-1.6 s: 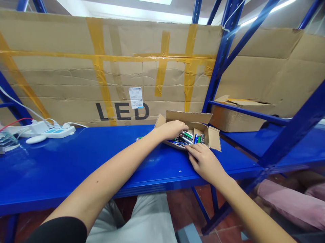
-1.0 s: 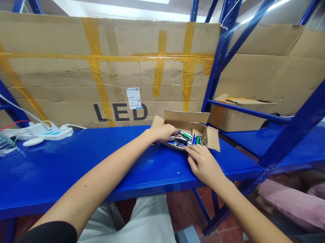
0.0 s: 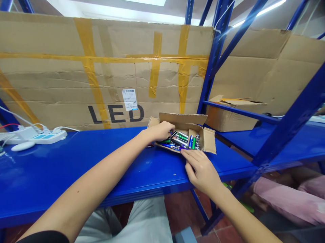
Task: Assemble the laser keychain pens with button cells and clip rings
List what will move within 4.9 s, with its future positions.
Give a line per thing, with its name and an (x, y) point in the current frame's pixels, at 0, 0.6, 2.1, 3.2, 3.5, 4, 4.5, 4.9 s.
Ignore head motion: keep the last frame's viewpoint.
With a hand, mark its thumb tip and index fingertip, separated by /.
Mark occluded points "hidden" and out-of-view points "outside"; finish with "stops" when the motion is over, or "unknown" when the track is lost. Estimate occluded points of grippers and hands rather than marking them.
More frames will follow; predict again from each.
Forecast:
small open cardboard box of pens: (182, 136) (182, 136) (182, 136) (181, 136) (193, 136) (189, 139) stops
silver laser pen: hidden hidden (181, 142) (152, 123) (119, 133) (114, 148) (112, 141) (122, 135)
metal clip ring: hidden hidden hidden (158, 122) (128, 133) (121, 149) (116, 153) (116, 153)
left hand: (170, 134)/(173, 135) (173, 142)/(174, 143) (181, 140)/(179, 144) (158, 120)/(161, 119) (130, 129)/(130, 131) (124, 145)/(118, 147) (118, 134)/(121, 133) (122, 127)/(125, 134)
right hand: (188, 161)/(179, 153) (185, 156)/(181, 157) (185, 153)/(179, 147) (186, 148)/(183, 150) (192, 141)/(192, 143) (134, 142)/(132, 144) (128, 139)/(127, 140) (123, 141)/(118, 135)

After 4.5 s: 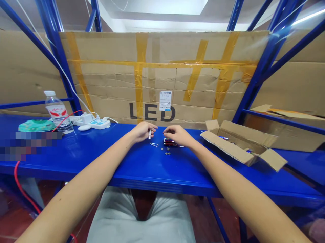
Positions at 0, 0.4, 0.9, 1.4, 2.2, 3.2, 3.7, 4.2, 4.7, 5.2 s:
silver laser pen: (150, 134) (161, 130) (170, 129) (170, 135) (170, 133) (173, 132) (172, 134) (171, 133) (172, 133) (174, 133)
left hand: (156, 128)/(158, 128) (161, 123)/(162, 129) (161, 147)/(164, 147) (161, 149)/(161, 150) (168, 134)/(169, 135) (167, 152)/(168, 150) (167, 146)/(170, 143) (168, 137)/(171, 133) (168, 140)/(172, 137) (169, 150)/(170, 149)
right hand: (165, 135)/(163, 136) (161, 136)/(158, 130) (171, 132)/(169, 132) (173, 138)/(168, 138) (170, 138)/(168, 137) (175, 136)/(173, 135) (175, 137)/(172, 137) (171, 140)/(171, 139) (174, 138)/(172, 138) (175, 137)/(173, 136)

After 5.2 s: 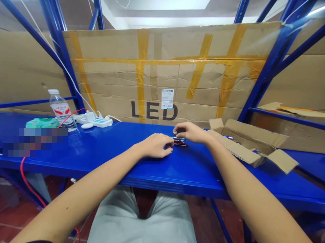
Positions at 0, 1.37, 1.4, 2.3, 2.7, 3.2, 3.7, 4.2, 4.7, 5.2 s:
silver laser pen: (176, 132) (169, 132) (169, 132) (169, 128) (171, 129) (171, 130) (170, 129) (171, 131) (171, 131) (177, 138)
small metal end cap: (171, 151) (171, 151) (171, 151) (166, 127) (166, 128) (167, 130) (166, 129) (166, 129) (167, 130) hidden
left hand: (171, 149)/(171, 148) (163, 130)/(164, 130) (162, 130)/(164, 131) (167, 129)/(167, 129) (168, 128)/(167, 130) (169, 130)/(168, 131) (168, 130)/(168, 131) (168, 130)/(168, 131) (168, 130)/(169, 132) (173, 136)/(176, 139)
right hand: (177, 136)/(175, 135) (170, 135)/(167, 134) (170, 135)/(167, 134) (170, 131)/(165, 131) (172, 129)/(172, 131) (169, 132)/(171, 130) (170, 130)/(171, 132) (170, 132)/(172, 130) (169, 131)/(172, 133) (174, 139)/(175, 138)

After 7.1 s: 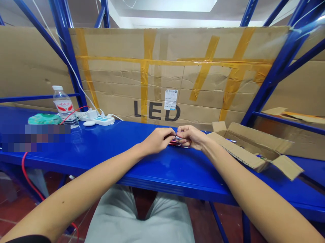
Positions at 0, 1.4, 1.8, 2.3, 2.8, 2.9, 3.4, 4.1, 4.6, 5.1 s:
silver laser pen: (179, 138) (175, 132) (173, 133) (176, 140) (179, 140) (179, 140) (175, 144) (178, 139) (181, 135) (185, 135)
small metal end cap: hidden (171, 132) (170, 133) (172, 135) (173, 137) (174, 138) hidden hidden (160, 137) (158, 138)
left hand: (174, 137)/(176, 139) (175, 132)/(170, 133) (171, 134)/(170, 135) (169, 138)/(176, 143) (172, 137)/(176, 140) (171, 136)/(173, 138) (162, 151)/(163, 152) (166, 140)/(167, 141) (158, 135)/(159, 136) (156, 137)/(156, 139)
right hand: (176, 136)/(181, 134) (174, 133)/(174, 133) (176, 133)/(173, 136) (174, 139)/(177, 143) (177, 139)/(178, 139) (176, 138)/(179, 139) (175, 154)/(176, 153) (179, 141)/(177, 143) (179, 134)/(177, 138) (184, 136)/(182, 138)

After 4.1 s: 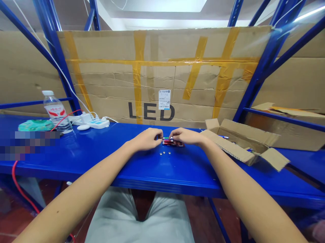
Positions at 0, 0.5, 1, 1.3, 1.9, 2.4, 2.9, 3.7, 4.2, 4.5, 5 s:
small open cardboard box of pens: (238, 142) (238, 142) (238, 142) (238, 142) (238, 142) (239, 140) (239, 144) (176, 121) (166, 122) stops
silver laser pen: (172, 138) (175, 134) (179, 134) (183, 133) (176, 138) (211, 125) hidden hidden hidden hidden hidden
metal clip ring: (154, 145) (154, 145) (154, 145) (154, 145) (155, 144) (180, 139) (180, 141) stops
left hand: (161, 140)/(162, 141) (153, 136)/(154, 136) (151, 137)/(152, 139) (152, 136)/(153, 139) (153, 141)/(152, 144) (185, 130)/(186, 129) (216, 140)/(221, 140) (168, 124)/(165, 127) (161, 126)/(160, 129) (160, 128)/(160, 130) (161, 129)/(161, 128)
right hand: (173, 140)/(172, 143) (173, 134)/(172, 137) (178, 135)/(176, 137) (182, 133)/(180, 136) (174, 140)/(172, 141) (211, 127)/(213, 133) (235, 145)/(237, 149) (183, 117)/(183, 119) (172, 123)/(172, 119) (175, 117)/(172, 118) (181, 119)/(175, 118)

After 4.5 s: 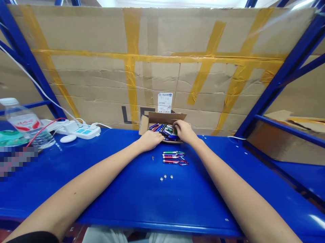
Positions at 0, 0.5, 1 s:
left hand: (159, 139)/(159, 141) (160, 141)/(160, 139) (149, 129)/(152, 130)
right hand: (177, 126)/(173, 126) (185, 130)/(177, 129) (183, 133)/(178, 133)

